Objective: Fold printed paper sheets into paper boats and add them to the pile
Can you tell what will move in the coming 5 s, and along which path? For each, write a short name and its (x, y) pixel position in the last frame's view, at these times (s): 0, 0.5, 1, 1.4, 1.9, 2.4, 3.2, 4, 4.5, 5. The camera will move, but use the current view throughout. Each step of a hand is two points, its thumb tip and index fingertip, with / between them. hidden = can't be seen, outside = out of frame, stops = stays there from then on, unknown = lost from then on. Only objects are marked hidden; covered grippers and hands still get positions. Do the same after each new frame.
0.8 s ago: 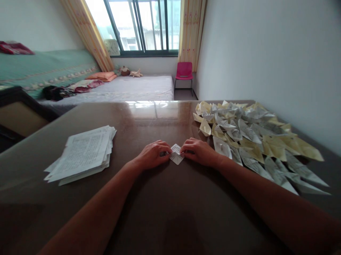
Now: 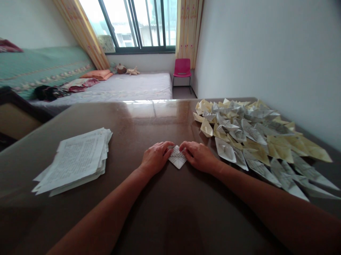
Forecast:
folded printed paper boat: (177, 157) (177, 158) (177, 159) (175, 160) (177, 159) (170, 140) stops
left hand: (173, 150)/(174, 146) (173, 155)/(175, 155) (166, 162)/(171, 164) (165, 162)/(170, 164) (176, 154)/(176, 149) (169, 147)/(169, 144) (162, 144)/(168, 145) (163, 136)/(165, 137) (164, 145)/(173, 142) (162, 145)/(170, 143)
right hand: (184, 152)/(181, 150) (184, 154)/(184, 154) (191, 166)/(191, 166) (183, 165)/(179, 159) (188, 154)/(181, 154) (179, 145)/(178, 138) (175, 144)/(173, 143) (174, 137)/(177, 140) (173, 136)/(177, 137) (177, 146)/(175, 145)

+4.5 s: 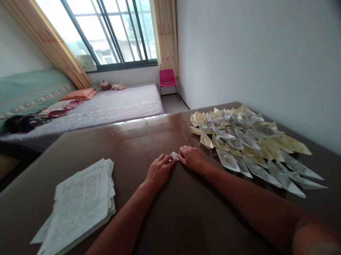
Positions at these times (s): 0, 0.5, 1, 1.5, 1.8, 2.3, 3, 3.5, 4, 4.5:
folded printed paper boat: (175, 156) (175, 157) (174, 157) (175, 157) (175, 155) (173, 157) (174, 160) (174, 163) stops
left hand: (172, 166)/(179, 160) (170, 166)/(177, 162) (169, 164)/(171, 160) (170, 160)/(172, 153) (172, 158)/(171, 150) (173, 158)/(172, 149) (174, 161)/(177, 153) (171, 165)/(174, 156) (168, 168)/(171, 167) (171, 170)/(176, 171)
right hand: (178, 155)/(181, 155) (185, 165)/(182, 163) (181, 160)/(180, 155) (178, 154)/(173, 148) (177, 152)/(175, 149) (173, 159)/(173, 157) (174, 165)/(172, 159) (178, 163)/(176, 159) (181, 165)/(177, 166) (177, 167)/(174, 163)

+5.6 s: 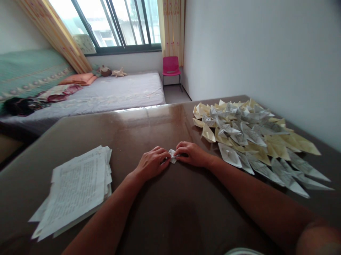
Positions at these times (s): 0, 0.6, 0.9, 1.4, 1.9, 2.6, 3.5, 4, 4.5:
left hand: (170, 160)/(170, 160) (171, 162)/(172, 163) (170, 166)/(173, 164) (172, 163)/(171, 164) (174, 161)/(171, 152) (172, 153)/(171, 154) (171, 152)/(169, 154) (169, 149)/(167, 153) (168, 149)/(166, 154)
right hand: (177, 159)/(175, 158) (178, 163)/(174, 161) (180, 164)/(174, 163) (176, 163)/(174, 162) (174, 161)/(172, 149) (174, 154)/(175, 156) (173, 152)/(174, 156) (173, 150)/(174, 155) (175, 150)/(175, 151)

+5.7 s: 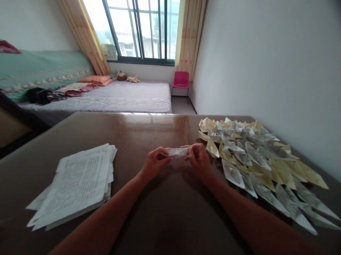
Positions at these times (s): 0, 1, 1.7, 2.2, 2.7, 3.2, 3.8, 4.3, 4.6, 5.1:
folded printed paper boat: (178, 152) (175, 156) (234, 130) hidden hidden hidden hidden hidden hidden hidden
white printed paper sheet: (78, 184) (78, 184) (78, 184) (78, 184) (78, 184) (74, 187) (159, 159) (165, 161) stops
left hand: (174, 158)/(168, 158) (172, 156)/(166, 158) (169, 156)/(168, 151) (153, 149)/(154, 145) (88, 215)/(106, 179) (82, 207)/(95, 190) (167, 175)/(173, 170) (158, 170)/(159, 166) (154, 165)/(155, 150) (155, 167)/(159, 164)
right hand: (189, 150)/(191, 150) (180, 155)/(178, 155) (238, 131)/(232, 128) (225, 153)/(218, 148) (183, 196)/(177, 196) (179, 196)/(174, 197) (173, 171)/(167, 168) (178, 162)/(179, 167) (178, 156)/(179, 158) (177, 156)/(179, 156)

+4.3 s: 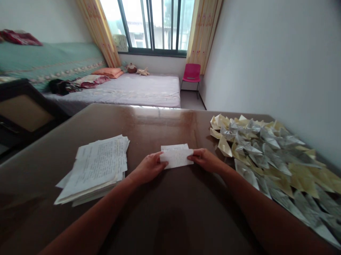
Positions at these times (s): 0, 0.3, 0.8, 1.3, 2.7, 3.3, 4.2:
left hand: (169, 164)/(170, 160) (165, 158)/(166, 144) (165, 160)/(169, 158) (167, 164)/(169, 161) (180, 178)/(184, 165) (177, 177)/(181, 165) (166, 166)/(171, 163)
right hand: (188, 158)/(189, 162) (188, 152)/(189, 154) (187, 151)/(189, 152) (186, 152)/(184, 144) (188, 152)/(185, 152) (190, 166)/(188, 165) (189, 159)/(188, 158)

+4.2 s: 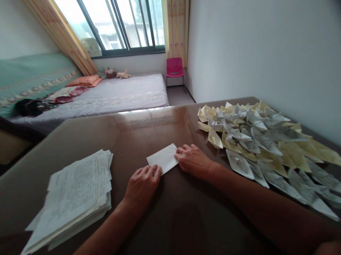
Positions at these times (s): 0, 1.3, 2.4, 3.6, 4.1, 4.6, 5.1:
white printed paper sheet: (163, 159) (167, 159) (165, 158) (165, 154) (166, 157) (163, 158) (165, 167)
left hand: (156, 175)/(162, 170) (159, 174)/(167, 173) (157, 176)/(165, 171) (170, 182)/(170, 166) (165, 176)/(167, 168) (158, 168)/(156, 173) (155, 165)/(156, 161)
right hand: (179, 162)/(178, 160) (174, 160)/(172, 157) (166, 149)/(165, 150) (162, 182)/(158, 163) (175, 176)/(174, 157) (165, 166)/(155, 152) (164, 161)/(163, 162)

